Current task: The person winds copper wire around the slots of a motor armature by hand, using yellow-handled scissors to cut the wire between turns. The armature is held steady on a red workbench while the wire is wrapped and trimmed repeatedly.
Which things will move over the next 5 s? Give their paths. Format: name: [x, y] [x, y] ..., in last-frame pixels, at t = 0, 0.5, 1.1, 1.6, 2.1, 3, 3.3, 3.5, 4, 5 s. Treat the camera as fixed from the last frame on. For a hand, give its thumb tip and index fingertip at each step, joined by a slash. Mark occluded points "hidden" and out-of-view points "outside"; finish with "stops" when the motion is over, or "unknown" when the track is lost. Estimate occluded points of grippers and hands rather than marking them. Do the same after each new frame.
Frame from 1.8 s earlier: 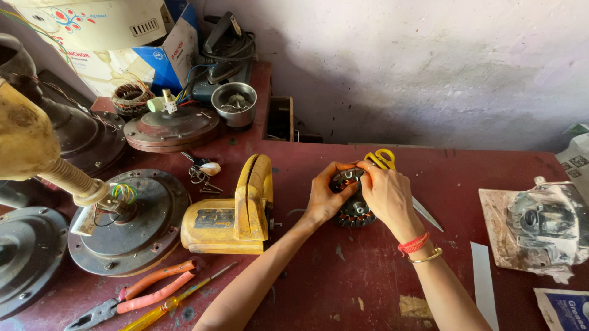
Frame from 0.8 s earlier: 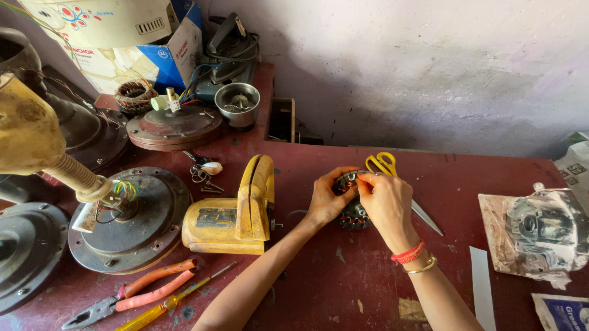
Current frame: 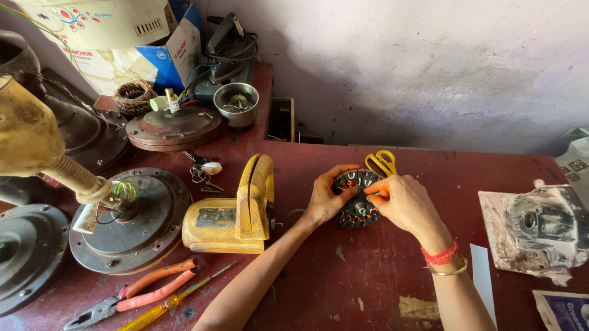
thin copper wire: hidden hidden hidden hidden [441, 242] [411, 215] [399, 218] hidden hidden hidden
right hand: [372, 197]/[369, 190] [371, 188]/[368, 185] [373, 190]/[371, 186] [380, 203]/[379, 196] [392, 193]/[400, 204] [389, 169]/[379, 169] [376, 165]/[368, 164] [374, 167]/[368, 167] [365, 172]/[366, 166] [356, 181]/[358, 163]

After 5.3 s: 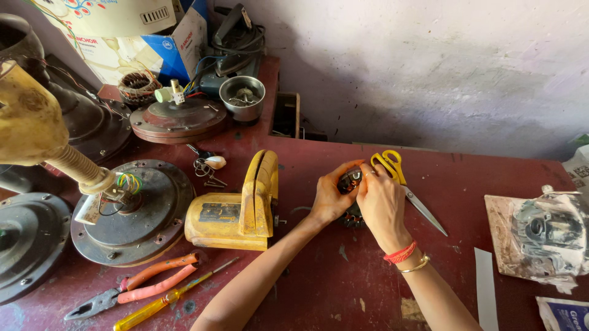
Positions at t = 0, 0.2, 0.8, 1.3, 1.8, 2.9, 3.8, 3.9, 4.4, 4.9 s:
left hand: [363, 185]/[360, 161] [363, 186]/[359, 161] [364, 187]/[359, 167] [363, 187]/[360, 174] [362, 190]/[361, 173] [362, 189]/[361, 179] [361, 190]/[360, 182] [360, 191]/[359, 184] [361, 190]/[358, 176] [355, 190]/[354, 178]
right hand: [367, 181]/[367, 165] [366, 180]/[362, 166] [367, 178]/[361, 167] [367, 182]/[370, 174] [371, 193]/[368, 187] [395, 213]/[398, 207] [383, 197]/[394, 179] [365, 203]/[372, 191] [383, 193]/[383, 188] [379, 191]/[378, 186]

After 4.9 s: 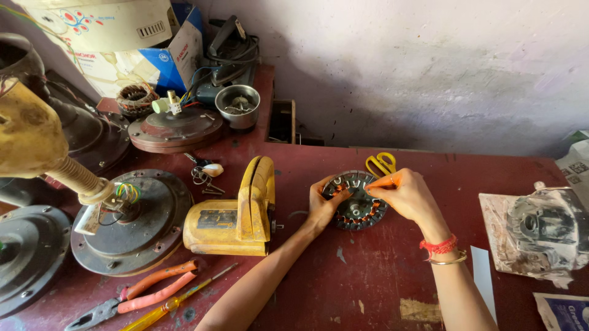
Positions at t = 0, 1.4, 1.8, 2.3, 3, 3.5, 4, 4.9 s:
thin copper wire: hidden hidden hidden hidden [410, 230] [396, 231] [393, 232] [390, 237]
right hand: [373, 192]/[373, 187] [376, 178]/[381, 173] [374, 170]/[376, 165] [377, 188]/[378, 183] [380, 173]/[366, 168] [376, 160]/[362, 160] [367, 162]/[359, 160] [360, 167]/[351, 170]

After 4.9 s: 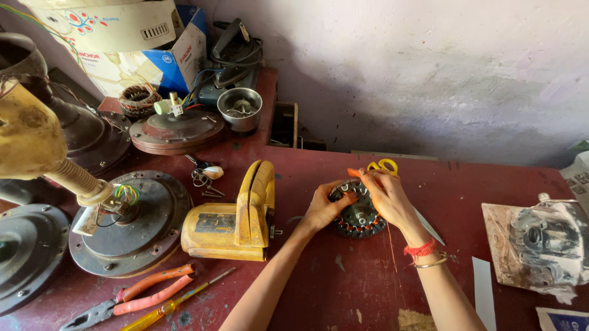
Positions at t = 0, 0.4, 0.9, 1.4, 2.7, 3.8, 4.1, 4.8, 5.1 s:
thin copper wire: [391, 245] [391, 241] [398, 244] hidden [415, 245] [411, 241] [421, 242] [414, 236] [405, 236]
right hand: [363, 173]/[354, 176] [361, 178]/[354, 174] [356, 188]/[352, 181] [359, 202]/[356, 194] [370, 204]/[368, 201] [372, 199]/[371, 205] [384, 193]/[376, 195] [385, 176]/[373, 175] [379, 177]/[372, 169]

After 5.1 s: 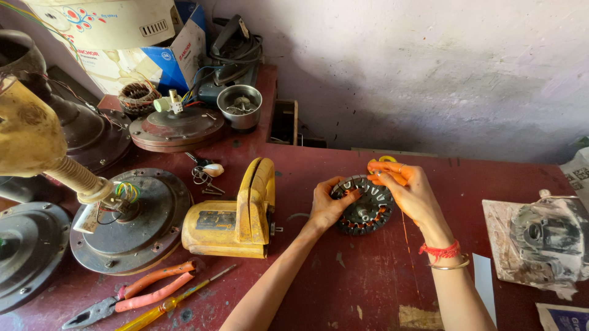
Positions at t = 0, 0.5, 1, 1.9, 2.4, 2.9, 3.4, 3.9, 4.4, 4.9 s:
thin copper wire: [406, 234] [400, 237] [392, 239] [392, 241] [393, 248] [394, 250] [408, 255] [421, 254] [422, 254] [432, 255]
left hand: [360, 193]/[356, 189] [359, 194]/[356, 189] [359, 196]/[355, 186] [357, 195]/[353, 190] [357, 194]/[353, 174] [358, 195]/[357, 182] [359, 195]/[355, 187] [358, 196]/[355, 189] [358, 200]/[354, 187] [358, 199]/[357, 191]
right hand: [380, 174]/[373, 166] [376, 172]/[370, 161] [376, 165]/[358, 177] [364, 176]/[358, 169] [352, 189]/[345, 177] [353, 188]/[346, 180] [360, 195]/[354, 189] [369, 204]/[360, 195] [371, 207]/[361, 197] [381, 213]/[368, 204]

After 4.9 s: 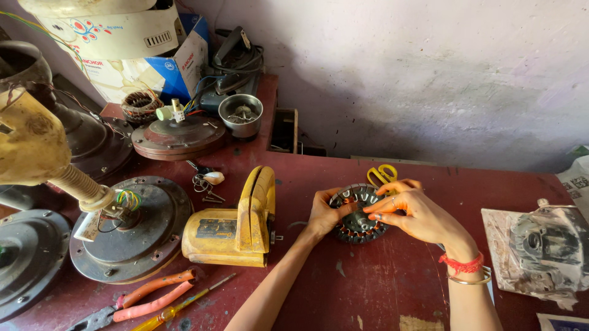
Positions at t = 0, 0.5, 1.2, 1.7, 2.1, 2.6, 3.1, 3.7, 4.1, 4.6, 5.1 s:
thin copper wire: [431, 262] [426, 250] [421, 245] [400, 242] [399, 242] [390, 244] [386, 245] [390, 244] hidden hidden hidden
left hand: [357, 206]/[356, 199] [360, 207]/[359, 196] [359, 203]/[358, 195] [360, 203]/[358, 196] [359, 204]/[358, 187] [354, 205]/[357, 185] [355, 204]/[360, 194] stops
right hand: [379, 220]/[367, 211] [383, 203]/[374, 206] [386, 190]/[378, 193] [385, 180]/[371, 180] [378, 179]/[365, 182] [361, 187]/[356, 184] [363, 183]/[353, 184] [365, 182]/[356, 183] [359, 191]/[359, 181] [359, 187]/[361, 181] [358, 195]/[359, 189]

